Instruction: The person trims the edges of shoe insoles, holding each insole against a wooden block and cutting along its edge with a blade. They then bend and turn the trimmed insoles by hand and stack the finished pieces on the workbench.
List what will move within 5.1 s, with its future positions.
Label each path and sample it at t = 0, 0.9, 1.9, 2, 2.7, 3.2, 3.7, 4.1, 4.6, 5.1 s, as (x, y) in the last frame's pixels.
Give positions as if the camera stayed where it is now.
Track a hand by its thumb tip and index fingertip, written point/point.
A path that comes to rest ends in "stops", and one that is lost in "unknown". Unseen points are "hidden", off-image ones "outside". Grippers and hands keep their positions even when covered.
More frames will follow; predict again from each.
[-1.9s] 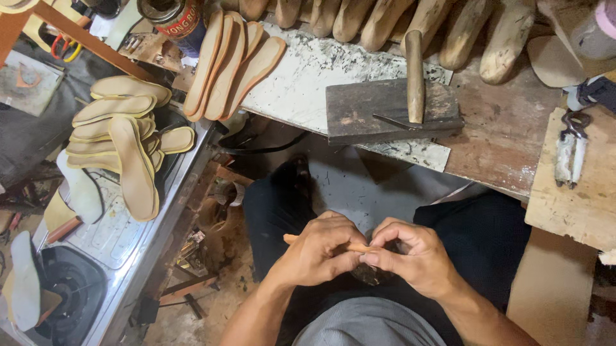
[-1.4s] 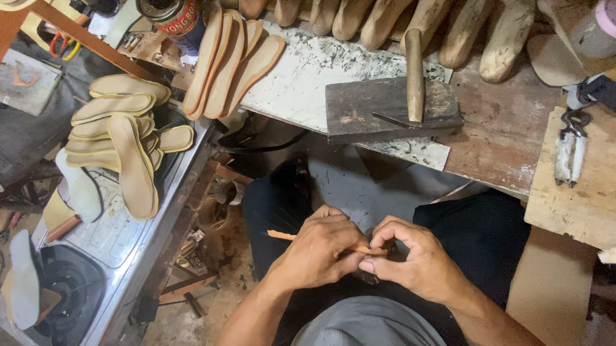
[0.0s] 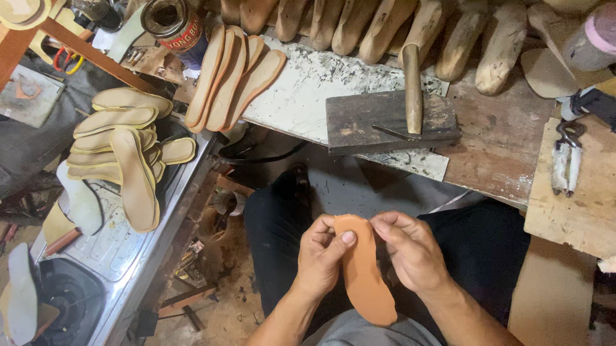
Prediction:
orange and tan insole: (363, 269) (364, 271) (353, 250) (354, 254) (358, 264) (363, 271) (358, 264) (361, 220) (344, 223) (351, 230)
left hand: (351, 234)/(349, 227) (353, 251)/(351, 243) (355, 257)/(349, 251) (355, 261)/(350, 256) (335, 217)/(336, 211) (340, 215)/(342, 212) (333, 193)/(337, 195) (338, 199)/(342, 195) (332, 211)/(338, 215) (335, 212)/(343, 218)
right hand: (384, 225)/(374, 225) (387, 231)/(376, 235) (367, 260)/(374, 246) (367, 265)/(373, 257) (355, 253)/(360, 239) (362, 225)/(360, 223) (368, 235)/(362, 236) (373, 232)/(375, 229) (368, 251)/(368, 247) (374, 274)/(373, 267)

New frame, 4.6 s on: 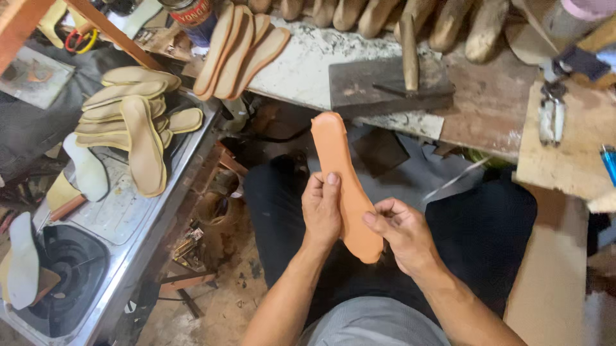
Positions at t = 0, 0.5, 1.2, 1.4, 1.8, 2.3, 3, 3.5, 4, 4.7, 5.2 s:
orange and tan insole: (346, 188) (352, 195) (340, 182) (338, 175) (389, 192) (377, 198) (372, 189) (368, 189) (361, 187) (327, 118) (340, 103)
wooden-handled hammer with flat metal head: (409, 58) (409, 58) (409, 58) (409, 58) (409, 58) (409, 58) (409, 58) (409, 58) (409, 58) (407, 52) (449, 52)
left hand: (334, 176)/(340, 182) (336, 177)/(344, 185) (316, 164)/(331, 171) (319, 165)/(329, 164) (378, 213)/(374, 182) (376, 200)/(371, 195) (369, 195)/(365, 188) (363, 193)/(367, 183) (362, 180)/(354, 174) (306, 138)/(306, 127) (327, 110)/(327, 98)
right hand: (369, 215)/(369, 212) (375, 236)/(374, 231) (386, 212)/(375, 217) (364, 218)/(371, 205) (382, 192)/(392, 180) (402, 187)/(387, 188) (394, 179)/(383, 186) (385, 201)/(389, 198) (385, 195)/(380, 170) (400, 94)/(419, 83) (442, 63)/(429, 72)

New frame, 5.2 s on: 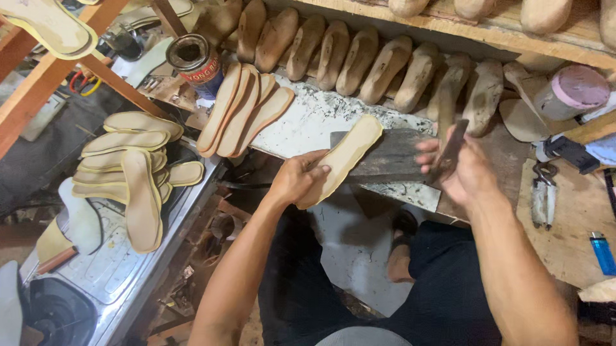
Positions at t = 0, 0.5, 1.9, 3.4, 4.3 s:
orange and tan insole: (340, 161) (345, 164) (349, 163) (368, 164) (377, 172)
wooden-handled hammer with flat metal head: (447, 135) (401, 112) (382, 104) (342, 127) (351, 114)
left hand: (327, 167)/(327, 153) (333, 169)/(336, 155) (339, 165)/(332, 151) stops
right hand: (440, 133)/(427, 137) (369, 143)/(388, 124) (368, 141)/(392, 124) (351, 158)/(367, 133) (352, 149)/(369, 132)

